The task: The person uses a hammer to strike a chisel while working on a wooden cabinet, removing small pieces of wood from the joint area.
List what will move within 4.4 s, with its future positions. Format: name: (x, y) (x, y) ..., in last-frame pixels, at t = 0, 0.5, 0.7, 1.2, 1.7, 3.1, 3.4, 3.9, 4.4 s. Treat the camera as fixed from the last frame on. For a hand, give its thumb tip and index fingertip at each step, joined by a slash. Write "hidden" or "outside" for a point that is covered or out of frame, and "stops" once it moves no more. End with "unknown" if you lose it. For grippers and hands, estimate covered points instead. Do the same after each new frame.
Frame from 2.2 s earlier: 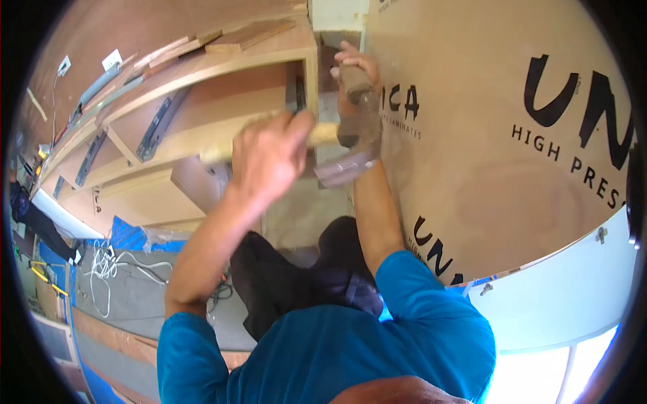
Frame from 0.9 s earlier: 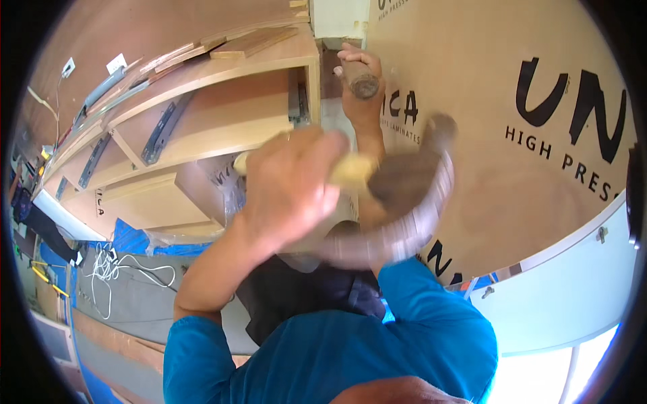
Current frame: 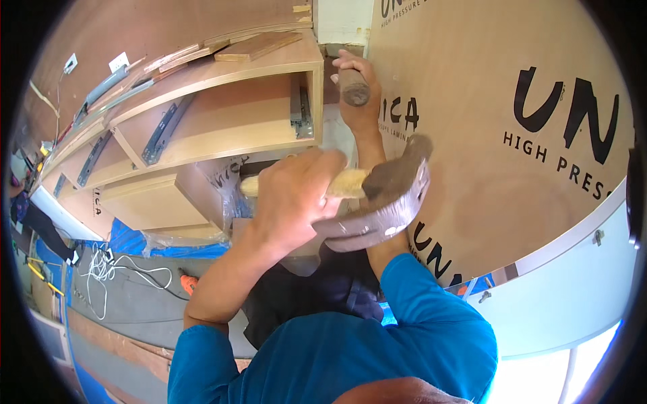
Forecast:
claw hammer with wooden handle: (347, 184) (310, 230) (305, 232) (303, 235) (302, 233) (303, 234) (304, 233) (299, 227) (309, 176)
chisel with wooden handle: (351, 79) (348, 93) (344, 92) stops
left hand: (332, 191)/(333, 164) (297, 235)/(299, 215) (295, 239)/(298, 217) (295, 241)/(297, 221) (303, 242)/(297, 219) (297, 244)/(298, 220) (297, 244)/(299, 220) (296, 234)/(296, 210) (305, 184)/(306, 158)
right hand: (334, 78)/(343, 71) (329, 89)/(338, 82) (326, 89)/(337, 80) (325, 89)/(336, 82) (324, 88)/(335, 81) (321, 89)/(333, 81) stops

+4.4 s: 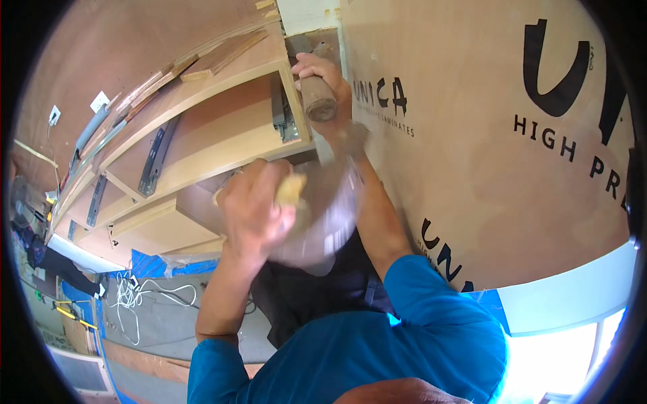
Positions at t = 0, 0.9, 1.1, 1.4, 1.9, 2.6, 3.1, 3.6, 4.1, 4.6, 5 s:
claw hammer with wooden handle: (291, 190) (294, 252) (296, 249) (299, 248) (302, 246) (302, 245) (286, 209) (276, 142) (299, 167) (307, 238) (299, 240)
chisel with wooden handle: (313, 87) (334, 85) (329, 83) (316, 77) (317, 77) (318, 75) (316, 74) (310, 68) (313, 62) (352, 66) (349, 73)
left hand: (290, 199)/(283, 172) (293, 251)/(292, 232) (295, 254)/(291, 234) (296, 256)/(291, 234) (297, 257)/(294, 235) (298, 256)/(295, 233) (289, 217)/(282, 192) (290, 174)/(278, 144) (302, 171)/(297, 138) (302, 245)/(296, 224) (296, 250)/(288, 229)
right hand: (291, 91)/(299, 76) (313, 85)/(323, 71) (306, 82)/(315, 69) (298, 77)/(307, 64) (298, 77)/(307, 65) (300, 75)/(308, 62) (296, 75)/(303, 60) (300, 73)/(300, 60) (298, 64)/(300, 50) (334, 67)/(341, 56) (330, 71)/(339, 62)

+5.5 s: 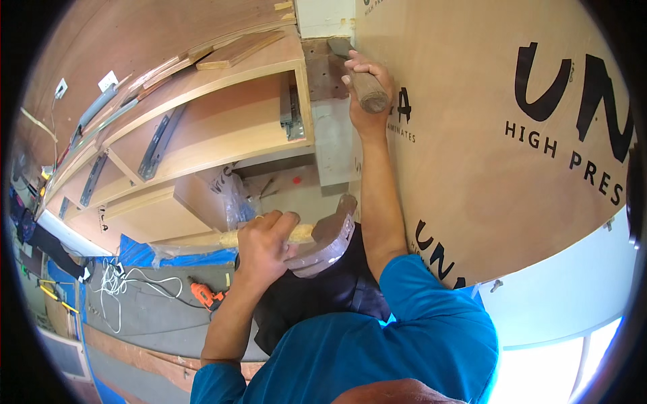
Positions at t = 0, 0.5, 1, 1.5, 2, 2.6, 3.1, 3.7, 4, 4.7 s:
claw hammer with wooden handle: (301, 233) (301, 235) (304, 234) (305, 235) (306, 229) (343, 149) (362, 178) (370, 191) (374, 190) (348, 100)
chisel with wooden handle: (362, 79) (368, 81) (369, 83) (368, 82) (369, 81) (372, 78) (372, 77) (360, 79) (363, 75) (376, 68)
left hand: (295, 244)/(293, 223) (296, 246)/(292, 224) (297, 247)/(294, 225) (299, 248)/(295, 227) (301, 241)/(298, 216) (317, 160)/(321, 144) (332, 171)/(334, 155) (351, 178)/(361, 153) (348, 172)/(353, 148) (338, 113)/(344, 94)
right hand: (343, 76)/(354, 69) (350, 76)/(360, 70) (352, 78)/(362, 73) (350, 78)/(361, 72) (352, 76)/(362, 70) (351, 73)/(366, 67) (351, 72)/(365, 65) (358, 65)/(373, 59) (348, 68)/(360, 62) (357, 58)/(372, 51)

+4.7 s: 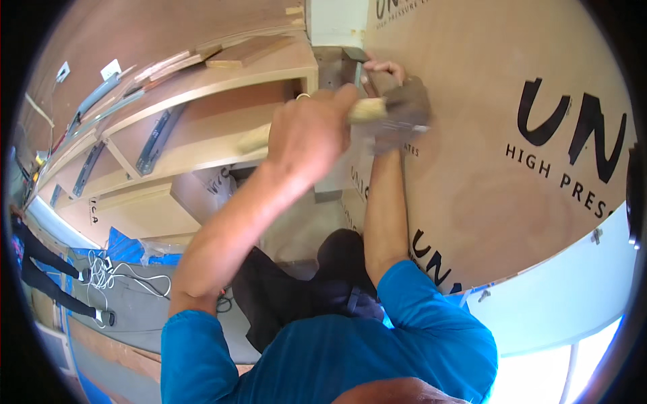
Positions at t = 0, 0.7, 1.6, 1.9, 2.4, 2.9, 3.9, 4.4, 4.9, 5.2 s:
claw hammer with wooden handle: (359, 112) (415, 173) (424, 189) (380, 219) (302, 237) (300, 241) (331, 194) (361, 156) (315, 207) (304, 213)
chisel with wooden handle: (381, 81) (381, 78) (386, 83) (385, 89) (376, 86) (375, 88) (365, 85) (365, 85) (380, 93) (371, 86)
left hand: (348, 124)/(356, 107) (359, 152)/(372, 129) (378, 154)/(386, 133) (345, 214)/(352, 200) (286, 249)/(285, 228) (283, 250)/(283, 233) (310, 204)/(312, 185) (318, 160)/(336, 132) (295, 213)/(297, 195) (287, 223)/(286, 203)
right hand: (364, 70)/(379, 64) (360, 72)/(371, 67) (370, 72)/(381, 67) (360, 83)/(373, 80) (355, 77)/(369, 73) (353, 79)/(366, 75) (346, 77)/(360, 73) (345, 77)/(355, 72) (359, 86)/(373, 80) (353, 78)/(364, 73)

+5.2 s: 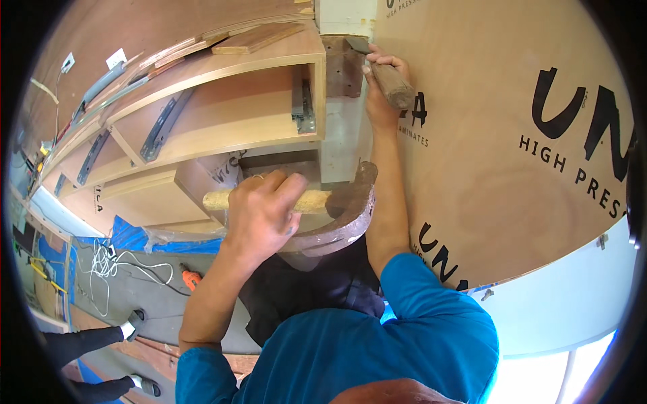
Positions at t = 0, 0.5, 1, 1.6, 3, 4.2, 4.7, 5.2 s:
claw hammer with wooden handle: (311, 201) (318, 202) (316, 202) (312, 208) (301, 220) (188, 228) (199, 224) (206, 236)
chisel with wooden handle: (384, 75) (379, 72) (374, 70) (386, 67) (393, 80) (241, 223) (248, 219) (242, 227)
left hand: (294, 210)/(293, 190) (300, 212)/(301, 189) (299, 213)/(298, 193) (294, 220)/(294, 200) (302, 228)/(296, 202) (235, 228)/(219, 203) (247, 227)/(229, 202) (248, 238)/(232, 209)
right hand: (366, 65)/(377, 61) (361, 64)/(370, 58) (356, 62)/(367, 57) (364, 62)/(381, 54) (367, 78)/(381, 67) (340, 35)/(337, 31) (339, 12)/(338, 11) (359, 36)/(361, 30)

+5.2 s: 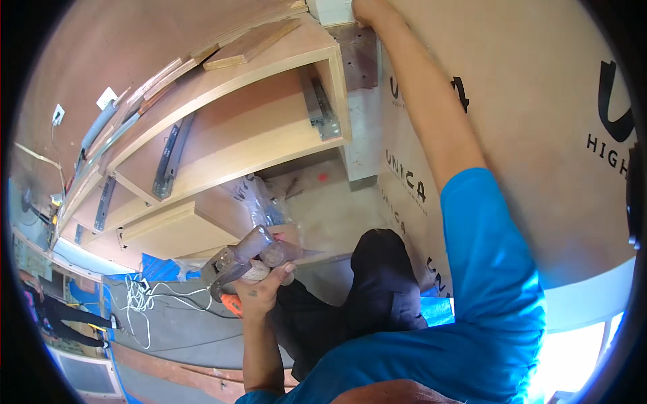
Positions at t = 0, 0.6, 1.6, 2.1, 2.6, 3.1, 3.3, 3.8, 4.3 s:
claw hammer with wooden handle: (246, 267) (249, 247) (278, 253) (300, 272) (310, 268) (320, 263) (320, 262) (325, 262) (329, 260)
chisel with wooden handle: (284, 250) (288, 244) (450, 70) (417, 27) (417, 22) (423, 29) (421, 30) (420, 17) (416, 16)
left hand: (293, 262)/(269, 232) (292, 252)/(275, 221) (331, 254)/(317, 233) (318, 266)/(308, 254) (330, 265)/(321, 255) (329, 267)/(328, 247) (329, 265)/(327, 246) (332, 267)/(332, 247) (335, 267)/(336, 246)
right hand: (371, 19)/(372, 12) outside (413, 73)/(428, 62) (389, 22)/(398, 12) (390, 20)/(401, 12) (399, 27)/(410, 16) (396, 29)/(408, 16) (398, 18)/(408, 9) (392, 17)/(404, 4)

